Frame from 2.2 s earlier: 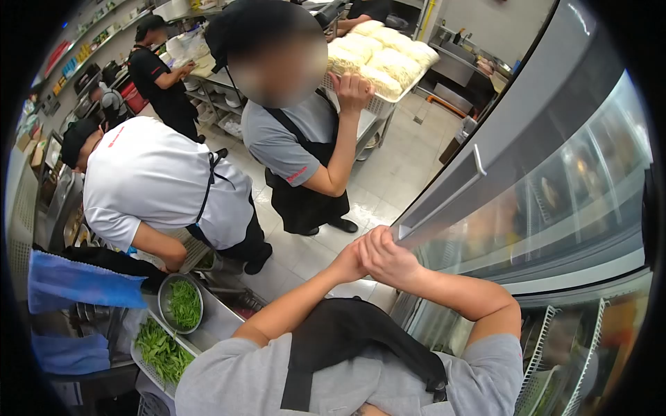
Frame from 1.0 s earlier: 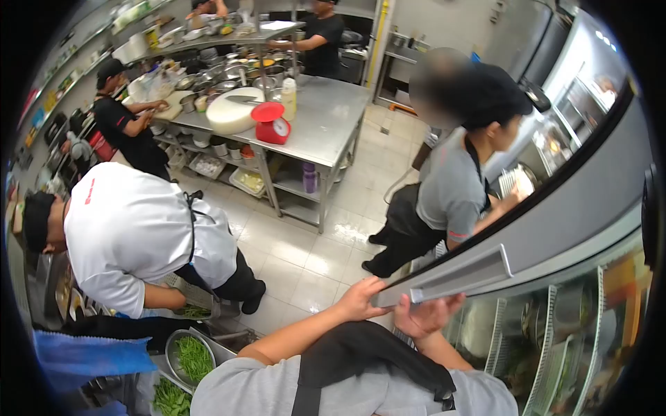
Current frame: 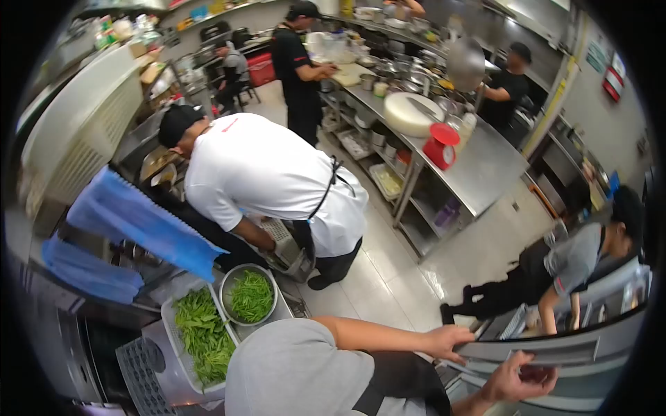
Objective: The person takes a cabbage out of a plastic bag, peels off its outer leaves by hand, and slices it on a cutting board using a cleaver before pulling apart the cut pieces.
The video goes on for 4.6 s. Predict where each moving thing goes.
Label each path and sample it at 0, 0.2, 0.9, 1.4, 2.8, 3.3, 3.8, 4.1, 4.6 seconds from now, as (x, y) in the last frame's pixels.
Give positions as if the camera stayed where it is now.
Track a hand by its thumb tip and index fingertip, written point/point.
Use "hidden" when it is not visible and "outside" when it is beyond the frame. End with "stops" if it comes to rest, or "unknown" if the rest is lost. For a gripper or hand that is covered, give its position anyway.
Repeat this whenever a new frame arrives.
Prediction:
glass refrigerator door: (567, 348) (595, 360) hidden hidden hidden (630, 296) (614, 254) stops
left hand: (461, 362)/(471, 342) (464, 362)/(474, 345) (469, 355)/(476, 335) (467, 352)/(476, 333) (464, 327)/(471, 314) (457, 307)/(455, 304) (441, 307)/(439, 298) (452, 293)/(446, 287) (464, 281)/(456, 275)
right hand: (532, 353)/(556, 363) (524, 358)/(555, 369) (521, 347)/(556, 355) (519, 348)/(554, 362) (528, 322)/(562, 335) (535, 281)/(575, 284) (459, 301)/(463, 283) (463, 290)/(460, 280) (469, 279)/(466, 275)

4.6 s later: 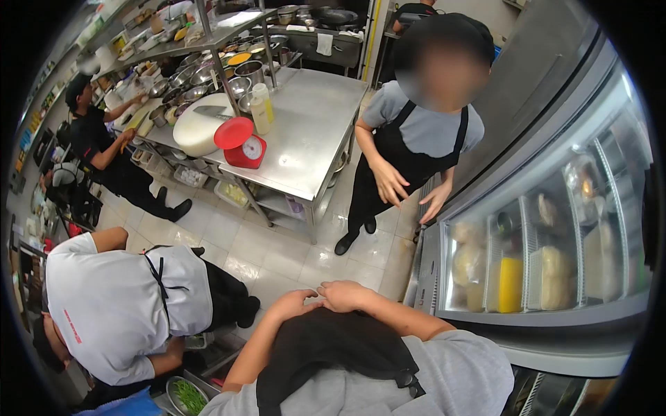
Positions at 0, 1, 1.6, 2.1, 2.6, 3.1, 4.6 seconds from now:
left hand: (322, 305)/(315, 294) (332, 307)/(336, 285) (202, 214)/(162, 218) (136, 194)/(108, 198) (190, 226)/(195, 230) (150, 202)/(152, 211) (103, 232)/(107, 234)
right hand: (324, 304)/(322, 294) (397, 136)/(387, 134) (211, 149)/(210, 148) (148, 161)/(146, 141) (219, 237)/(223, 235) (157, 199)/(162, 199) (103, 236)/(108, 237)

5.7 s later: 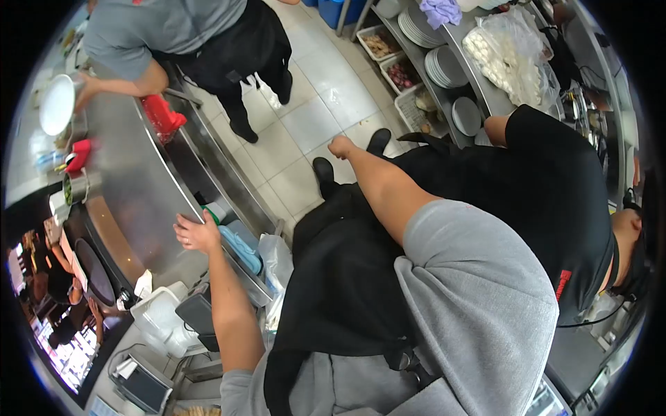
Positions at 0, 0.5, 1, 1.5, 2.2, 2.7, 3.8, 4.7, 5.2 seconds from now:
small green cabbage: hidden hidden hidden hidden hidden hidden (429, 116) (305, 64) (294, 65)
left hand: (206, 212)/(177, 216) (222, 168)/(205, 163) (298, 168)/(292, 168) (292, 166)/(289, 167) (293, 158)/(290, 160) (289, 150)/(287, 152) (293, 144)/(290, 146) (208, 140)/(205, 138) (172, 153)/(159, 146)
right hand: (330, 148)/(336, 155) (353, 143)/(355, 147) (386, 110)/(386, 113) (434, 103)/(438, 108) (432, 111)/(438, 113) (435, 110)/(443, 104) (423, 112)/(439, 127) (316, 57)/(317, 66) (301, 59)/(309, 63)

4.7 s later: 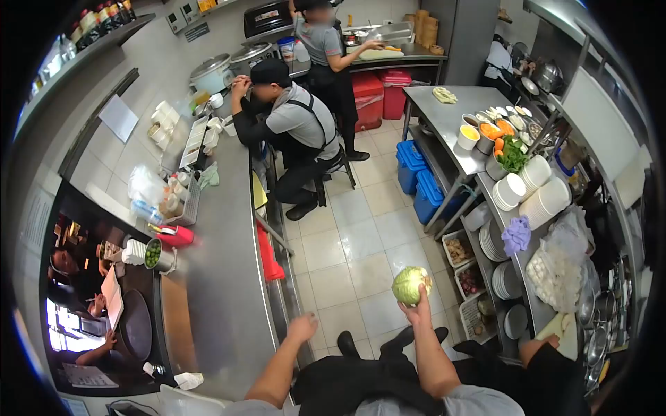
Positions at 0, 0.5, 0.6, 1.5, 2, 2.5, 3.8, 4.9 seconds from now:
small green cabbage: (411, 285) (406, 291) (407, 293) (432, 303) (477, 314) hidden hidden hidden
pale green cabbage: (485, 307) (485, 307) (485, 307) (485, 307) (485, 307) (485, 307) (483, 307) outside
clear plastic bag: (486, 299) (486, 299) (486, 299) (486, 299) (486, 299) hidden (484, 308) outside
left hand: (316, 322)/(312, 317) (282, 318)/(272, 305) (282, 318)/(272, 306) (284, 317)/(279, 307) (291, 311)/(281, 301) (290, 313)/(277, 300) (381, 340)/(378, 327) outside
right hand: (423, 286)/(418, 286) (416, 292)/(416, 289) (417, 294)/(417, 291) (433, 299)/(440, 305) (479, 309)/(482, 325) (496, 312)/(494, 321) (485, 306)/(484, 306) outside

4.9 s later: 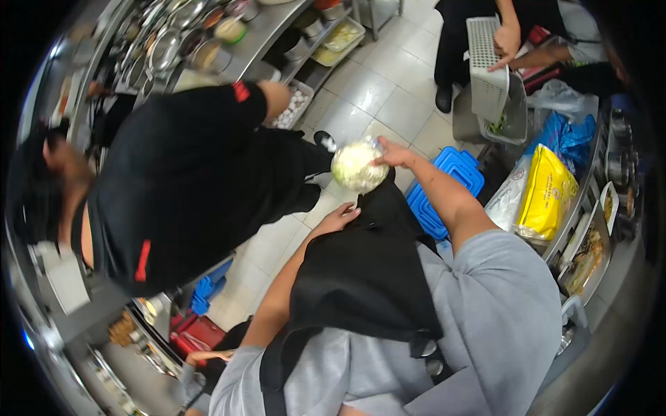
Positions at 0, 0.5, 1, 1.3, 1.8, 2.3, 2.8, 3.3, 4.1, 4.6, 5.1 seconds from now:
pale green cabbage: (358, 166) (390, 37) outside outside outside outside hidden hidden hidden hidden hidden
clear plastic bag: (357, 161) (392, 32) outside outside outside hidden hidden hidden hidden hidden hidden
left hand: (361, 208)/(355, 204) (403, 85)/(387, 91) outside outside unknown
right hand: (372, 166)/(372, 145) (397, 40)/(414, 39) outside outside outside unknown

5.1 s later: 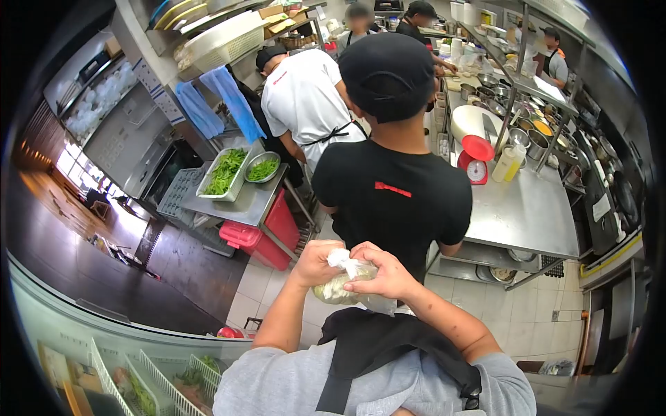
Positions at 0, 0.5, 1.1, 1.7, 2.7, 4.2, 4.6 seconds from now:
pale green cabbage: (341, 285) (373, 303) (407, 313) (445, 309) (544, 208) (556, 208) (562, 216)
clear plastic bag: (347, 281) (386, 302) (420, 311) (455, 310) (546, 219) (563, 222) (568, 224)
left hand: (345, 264)/(342, 260) (386, 285)/(371, 280) (423, 298)/(415, 288) (454, 308)/(456, 299) (546, 217)/(543, 210) (552, 208)/(546, 209) (558, 212)/(554, 218)
right hand: (347, 290)/(353, 267) (380, 305)/(389, 288) (419, 321)/(424, 297) (467, 317)/(471, 300) (557, 217)/(560, 210) (563, 217)/(557, 199) (568, 225)/(558, 200)

